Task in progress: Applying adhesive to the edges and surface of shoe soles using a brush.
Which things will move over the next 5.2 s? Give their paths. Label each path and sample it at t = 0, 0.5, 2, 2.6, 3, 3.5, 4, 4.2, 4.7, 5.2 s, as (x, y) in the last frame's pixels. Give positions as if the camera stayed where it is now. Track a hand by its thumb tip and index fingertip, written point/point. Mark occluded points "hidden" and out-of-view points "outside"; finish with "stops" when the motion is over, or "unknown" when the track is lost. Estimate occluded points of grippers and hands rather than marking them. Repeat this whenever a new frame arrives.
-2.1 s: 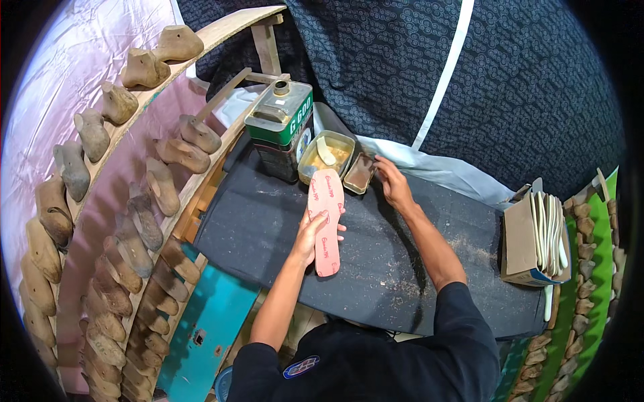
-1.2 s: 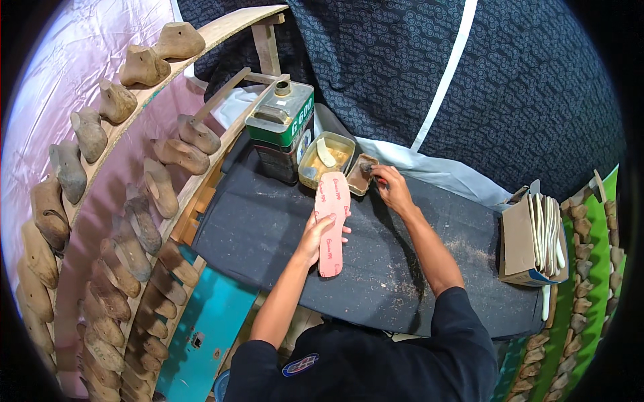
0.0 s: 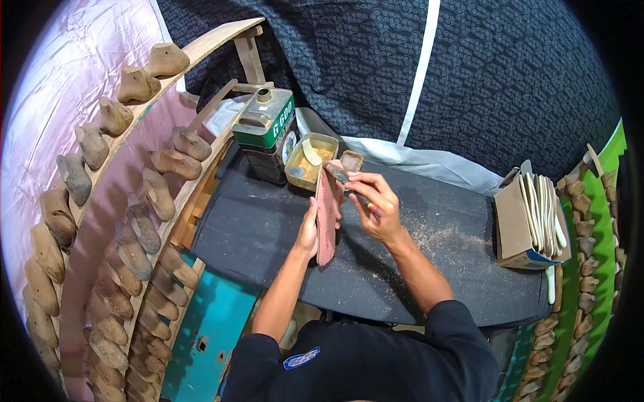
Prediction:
pink shoe sole with red print: (326, 215) (317, 203) (318, 203) (326, 207) (329, 213) (338, 220) (340, 215) (339, 215) (318, 201) (315, 199)
glue brush: (352, 187) (335, 223) (353, 218) (387, 194) (375, 201) (382, 199) (371, 235) (370, 245) (366, 268) (381, 258)
left hand: (310, 198)/(335, 198) (295, 189)/(324, 182) (294, 184)/(328, 181) (300, 184)/(335, 183) (306, 191)/(339, 192) (319, 200)/(348, 203) (317, 193)/(346, 188) (313, 194)/(345, 186) (288, 186)/(327, 178) (279, 186)/(316, 175)
right hand: (353, 194)/(349, 184) (339, 236)/(332, 225) (353, 224)/(350, 216) (387, 201)/(385, 192) (374, 205)/(373, 198) (381, 204)/(381, 195) (370, 239)/(370, 232) (367, 248)/(368, 241) (364, 270)/(364, 263) (375, 258)/(371, 254)

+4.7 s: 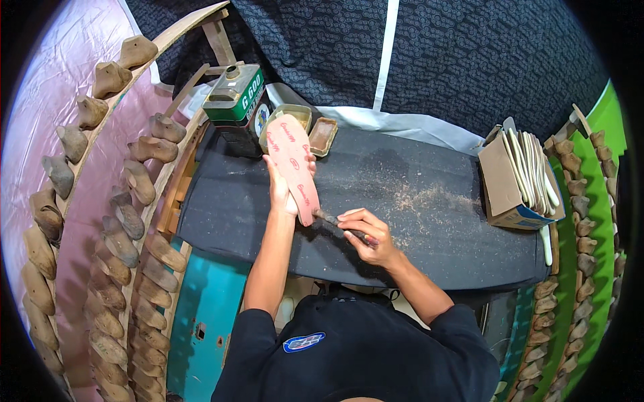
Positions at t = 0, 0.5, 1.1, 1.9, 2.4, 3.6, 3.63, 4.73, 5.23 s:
pink shoe sole with red print: (294, 168) (288, 166) (287, 176) (274, 193) (285, 208) (304, 392) (303, 393) (261, 401) (259, 401)
glue brush: (344, 227) (355, 211) (323, 236) (339, 126) (330, 128) (324, 131) stops
left hand: (263, 155)/(301, 144) (252, 156)/(289, 142) (261, 160)/(294, 149) (256, 185)/(286, 174) (265, 199)/(295, 187) (292, 368)/(281, 359) (294, 370)/(280, 362) (275, 396)/(265, 390) (282, 395)/(269, 389)
right hand: (346, 232)/(344, 225) (352, 216)/(348, 211) (328, 241)/(320, 233) (340, 132)/(337, 123) (328, 148)/(328, 131) (309, 363)/(292, 349) (307, 366)/(290, 353) (281, 390)/(267, 382) (283, 393)/(269, 387)

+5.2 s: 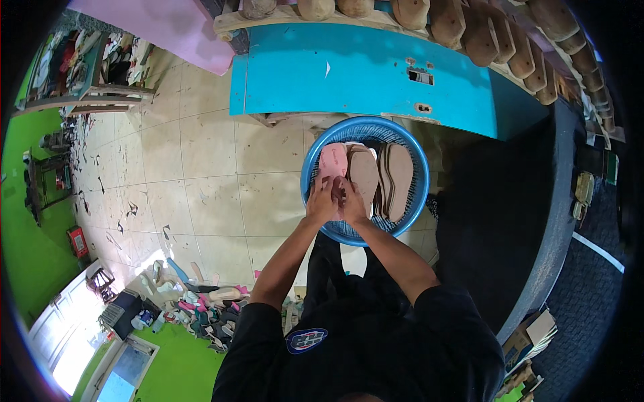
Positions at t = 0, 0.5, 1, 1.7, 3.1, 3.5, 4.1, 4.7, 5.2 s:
pink shoe sole with red print: hidden hidden hidden hidden hidden hidden hidden (521, 358) (518, 374)
left hand: (334, 197)/(332, 176) (330, 198)/(329, 178) (329, 194)/(329, 180) (494, 244)/(500, 239) (534, 343)/(533, 346) (527, 350)/(528, 352) (529, 346)/(531, 346) stops
right hand: (336, 197)/(340, 176) (335, 207)/(337, 183) (349, 204)/(349, 189) (492, 306)/(496, 302) (513, 363)/(515, 362) (509, 365)/(513, 364) (507, 358)/(510, 357) (511, 360)/(513, 361) (508, 375)/(509, 376)

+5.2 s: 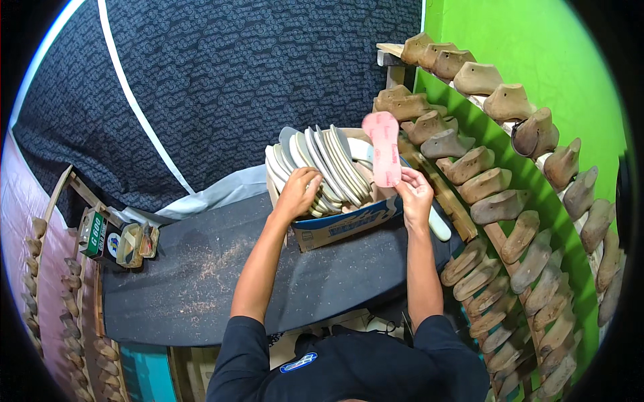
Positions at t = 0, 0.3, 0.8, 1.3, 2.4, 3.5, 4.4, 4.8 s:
glue brush: (148, 237) (148, 237) (148, 237) hidden (146, 229) (151, 233) (133, 234) (126, 240)
pink shoe sole with red print: (384, 149) (328, 166) (229, 204) (157, 258) (140, 279) stops
left hand: (319, 180)/(320, 177) (287, 161)/(307, 155) (224, 198)/(219, 185) (138, 251)/(153, 234) (131, 269)/(141, 261) (133, 268)/(143, 260) (121, 270)/(136, 255) (123, 271)/(139, 256)
right hand: (395, 179)/(399, 168) (357, 199)/(359, 185) (267, 238)/(267, 228) (192, 276)/(190, 272) (163, 231)/(154, 228) (164, 231)/(162, 229) (149, 230)/(147, 228) (144, 237)/(141, 233)

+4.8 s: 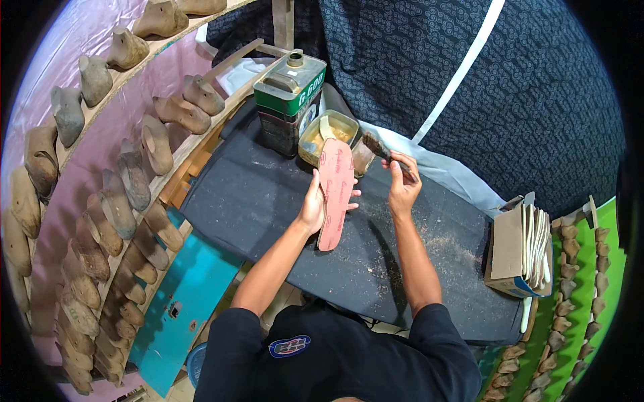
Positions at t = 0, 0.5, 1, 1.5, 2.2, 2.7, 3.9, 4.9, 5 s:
glue brush: (388, 157) (380, 175) (375, 194) (361, 223) (384, 269) (408, 277) (381, 270) (395, 261) (392, 269)
pink shoe sole with red print: (335, 194) (335, 191) (333, 191) (327, 183) (318, 181) (330, 188) (334, 196) (346, 200) (340, 197)
left hand: (312, 169)/(347, 167) (317, 172)/(346, 165) (317, 169)/(341, 159) (297, 157)/(335, 151) (280, 152)/(325, 146) (301, 161)/(346, 158) (308, 168)/(351, 172) (325, 171)/(362, 176) (316, 169)/(357, 171)
right hand: (392, 163)/(391, 157) (374, 181)/(376, 174) (359, 200)/(361, 195) (346, 228)/(345, 223) (372, 262)/(371, 259) (390, 260)/(387, 256) (358, 259)/(362, 257) (376, 248)/(378, 246) (371, 258)/(375, 256)

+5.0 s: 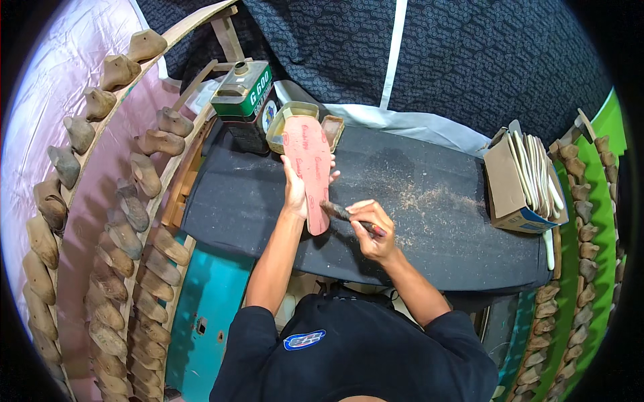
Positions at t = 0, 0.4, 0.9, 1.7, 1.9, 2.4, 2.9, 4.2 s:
glue brush: (351, 217) (374, 191) (367, 221) (363, 207) (361, 211) (375, 212) (394, 157) (387, 164)
pink shoe sole with red print: (311, 174) (315, 174) (307, 168) (302, 162) (300, 165) (309, 166) (333, 186) (334, 198)
left hand: (281, 154)/(321, 146) (279, 155)/(322, 144) (269, 154)/(312, 139) (264, 156)/(302, 133) (264, 160)/(299, 137) (273, 160)/(315, 140) (307, 166)/(348, 165) (317, 176)/(347, 181)
right hand: (352, 221)/(354, 218) (381, 190)/(379, 190) (372, 217)/(371, 217) (371, 205)/(370, 205) (367, 207)/(365, 207) (382, 204)/(380, 206) (396, 161)/(397, 157) (388, 165)/(388, 162)

